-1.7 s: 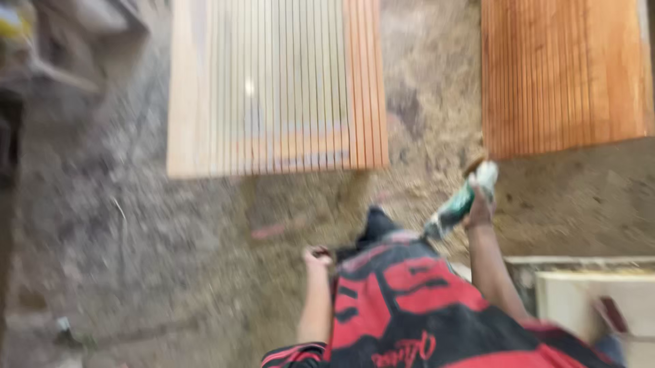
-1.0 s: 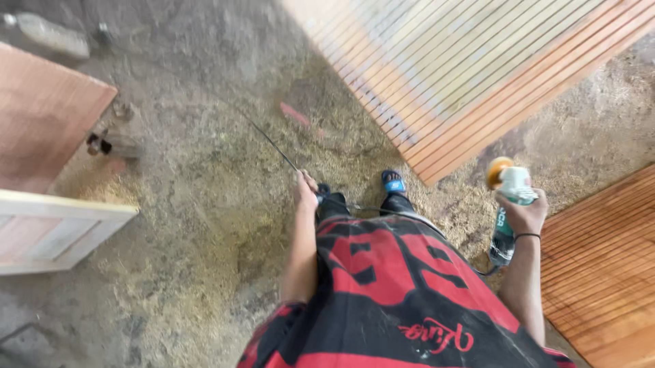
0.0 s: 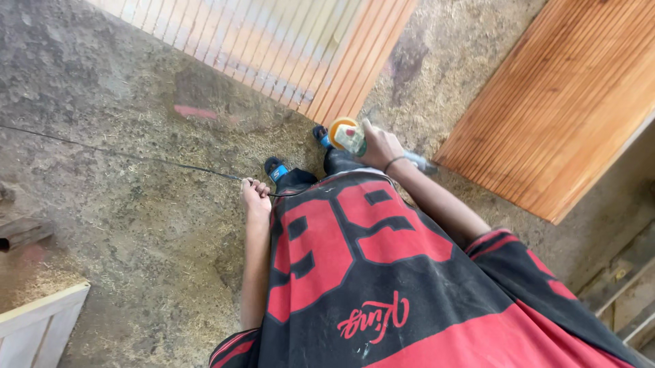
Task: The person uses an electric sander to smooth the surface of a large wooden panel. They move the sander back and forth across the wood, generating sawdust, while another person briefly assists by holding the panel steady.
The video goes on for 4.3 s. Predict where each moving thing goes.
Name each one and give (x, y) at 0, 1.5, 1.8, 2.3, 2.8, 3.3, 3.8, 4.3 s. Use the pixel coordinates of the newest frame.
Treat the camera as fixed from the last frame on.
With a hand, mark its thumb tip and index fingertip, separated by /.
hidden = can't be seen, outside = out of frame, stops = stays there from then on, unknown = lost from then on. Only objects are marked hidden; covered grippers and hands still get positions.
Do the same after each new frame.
green electric sander with orange disc: (364, 144) (382, 89) (359, 133) (385, 107) (390, 80) (376, 91) (362, 103) (406, 8)
black power cord: (246, 180) (250, 173) (246, 178) (255, 170) (258, 172) (261, 169) (254, 163) (264, 159)
left hand: (242, 175)/(250, 178) (246, 157)/(259, 158) (239, 163)/(253, 162) (254, 156)/(267, 155) (257, 157)/(269, 154) (268, 157)/(271, 147) (258, 157)/(258, 139) (268, 151)/(264, 129)
right hand: (354, 153)/(364, 130) (373, 95)/(392, 74) (353, 141)/(365, 117) (378, 120)/(394, 97) (386, 91)/(399, 64) (417, 25)/(419, 33) (358, 115)/(371, 88) (393, 22)/outside

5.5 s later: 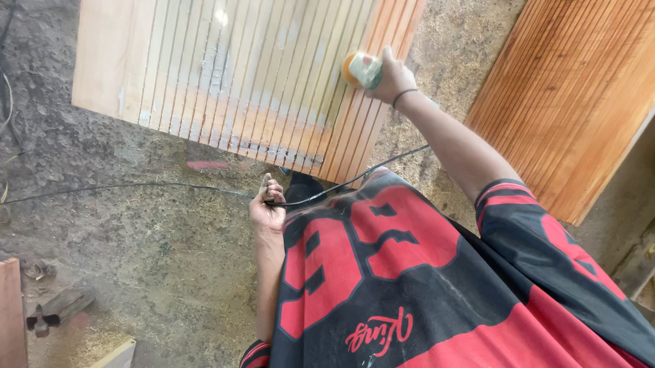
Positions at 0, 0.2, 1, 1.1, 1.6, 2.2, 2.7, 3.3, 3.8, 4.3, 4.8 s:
green electric sander with orange disc: (372, 75) (374, 72) (342, 134) (342, 127) (330, 149) (356, 77) (321, 154) (358, 68) (335, 92) (318, 146) (307, 163)
black power cord: (268, 202) (262, 207) (267, 215) (267, 215) (263, 222) (265, 217) (261, 208) (265, 208) (262, 212) stops
left hand: (265, 187)/(267, 174) (261, 194)/(262, 180) (263, 202)/(264, 189) (264, 201)/(263, 189) (257, 207)/(258, 197) (261, 201)/(263, 191) (255, 194)/(254, 181) (262, 195)/(263, 183) (255, 197)/(255, 184) (253, 199)/(253, 188) (251, 200)/(251, 188)
right hand: (368, 92)/(380, 62) (365, 85)/(387, 59) (338, 143)/(345, 118) (337, 138)/(347, 112) (330, 161)/(327, 132) (347, 94)/(364, 65) (316, 164)/(323, 137) (356, 86)/(369, 47) (325, 102)/(340, 73) (317, 160)/(316, 126) (309, 175)/(299, 139)

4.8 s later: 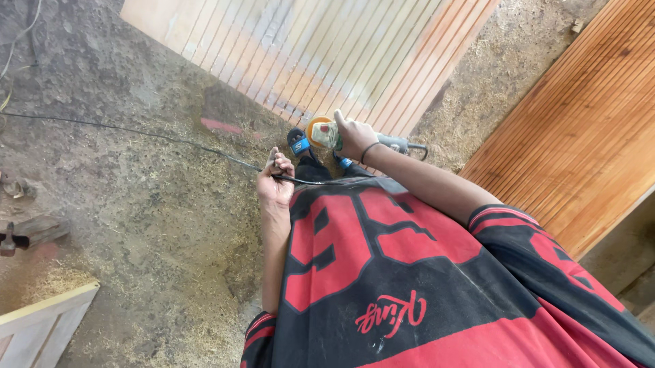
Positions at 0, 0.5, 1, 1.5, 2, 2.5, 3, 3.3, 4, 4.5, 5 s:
green electric sander with orange disc: (339, 136) (348, 111) (349, 105) (336, 119) (332, 121) (372, 59) (344, 103) (353, 120) (399, 28) (377, 66) (344, 113)
black power cord: (276, 176) (277, 180) (274, 182) (273, 175) (271, 178) (270, 179) (271, 169) (273, 159) (275, 170) (270, 170) (267, 159)
left hand: (272, 159)/(276, 147) (273, 164)/(275, 153) (270, 165)/(271, 156) (273, 160)/(272, 151) (268, 161)/(269, 154) (268, 164)/(270, 152) (269, 155)/(271, 143) (271, 143)/(275, 131) (275, 152)/(280, 143) (270, 152)/(275, 142) (265, 142)/(270, 132)
right hand: (337, 149)/(338, 110) (344, 118)/(356, 91) (347, 117)/(354, 78) (337, 134)/(339, 90) (330, 137)/(333, 97) (369, 75)/(388, 35) (339, 112)/(357, 84) (346, 133)/(356, 102) (391, 47)/(420, 6) (368, 70)/(394, 52) (340, 125)/(352, 89)

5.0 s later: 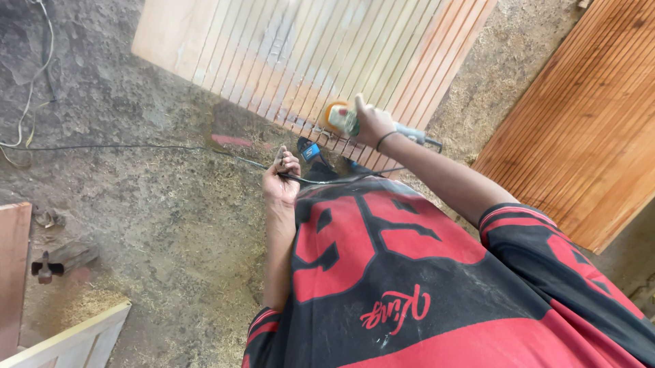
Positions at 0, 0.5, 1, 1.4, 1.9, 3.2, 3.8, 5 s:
green electric sander with orange disc: (354, 122) (332, 135) (355, 85) (353, 79) (326, 121) (362, 34) (318, 112) (377, 44)
black power cord: (283, 174) (276, 181) (276, 191) (272, 195) (264, 178) (265, 163) (208, 151) (226, 135)
left hand: (279, 157)/(283, 147) (271, 165)/(273, 156) (270, 176)/(272, 165) (269, 183)/(267, 170) (263, 163)/(264, 152) (262, 142)/(266, 135) (210, 133)/(214, 122) (227, 115)/(230, 108)
right hand: (351, 133)/(360, 97) (331, 151)/(331, 109) (353, 98)/(362, 57) (345, 93)/(366, 62) (323, 135)/(329, 100) (354, 47)/(378, 18) (309, 122)/(331, 99) (364, 58)/(394, 34)

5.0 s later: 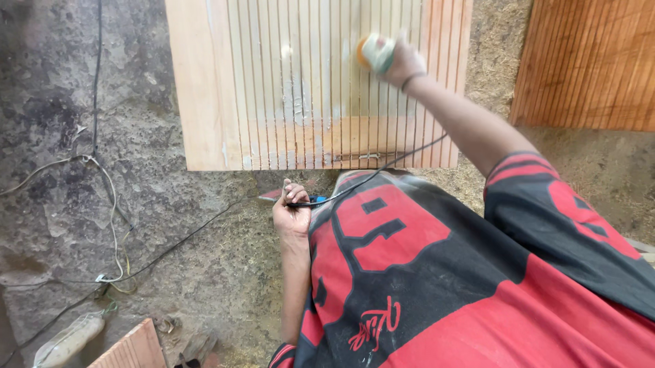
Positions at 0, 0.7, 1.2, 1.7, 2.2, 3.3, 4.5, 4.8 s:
green electric sander with orange disc: (383, 59) (393, 30) (362, 118) (361, 139) (357, 104) (335, 156) (328, 118) (324, 94)
black power cord: (293, 204) (305, 207) (298, 210) (296, 219) (302, 218) (299, 224) (293, 224) (299, 224)
left hand: (285, 188)/(286, 181) (303, 194)/(302, 185) (295, 197)/(294, 188) (292, 205)/(291, 197) (298, 202)/(298, 196) (295, 214)/(294, 204) (292, 215)/(295, 198) (301, 216)/(304, 200)
right hand: (376, 77)/(395, 43) (387, 48)/(400, 14) (359, 132)/(367, 104) (359, 153)/(360, 125) (355, 122)/(367, 92) (335, 169)/(336, 133) (332, 134)/(328, 101) (327, 108)/(324, 70)

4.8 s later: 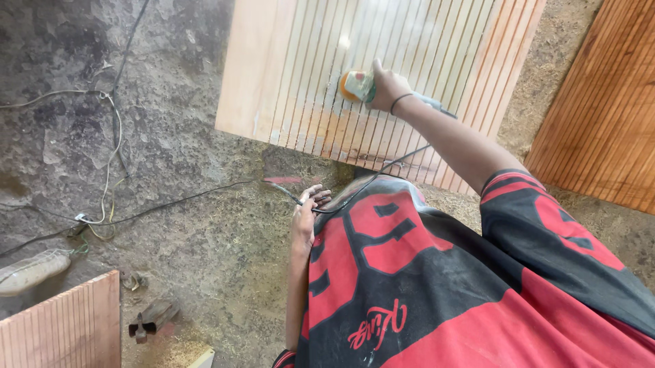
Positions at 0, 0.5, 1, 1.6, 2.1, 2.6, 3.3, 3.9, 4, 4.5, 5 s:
green electric sander with orange disc: (368, 90) (370, 76) (353, 115) (363, 89) (354, 93) (352, 96) (351, 88) (357, 94) (360, 88) (360, 94) (367, 94)
black power cord: (309, 209) (310, 212) (306, 222) (307, 210) (303, 212) (304, 210) (306, 217) (304, 212) (304, 214) (309, 213) (307, 209)
right hand: (367, 105)/(376, 68) (367, 94)/(381, 58) (352, 128)/(359, 97) (366, 105)/(369, 61) (350, 109)/(365, 74) (354, 112)/(354, 78) (348, 101)/(363, 68) (356, 111)/(363, 72) (361, 105)/(367, 59) (357, 109)/(372, 78) (367, 110)/(373, 74)

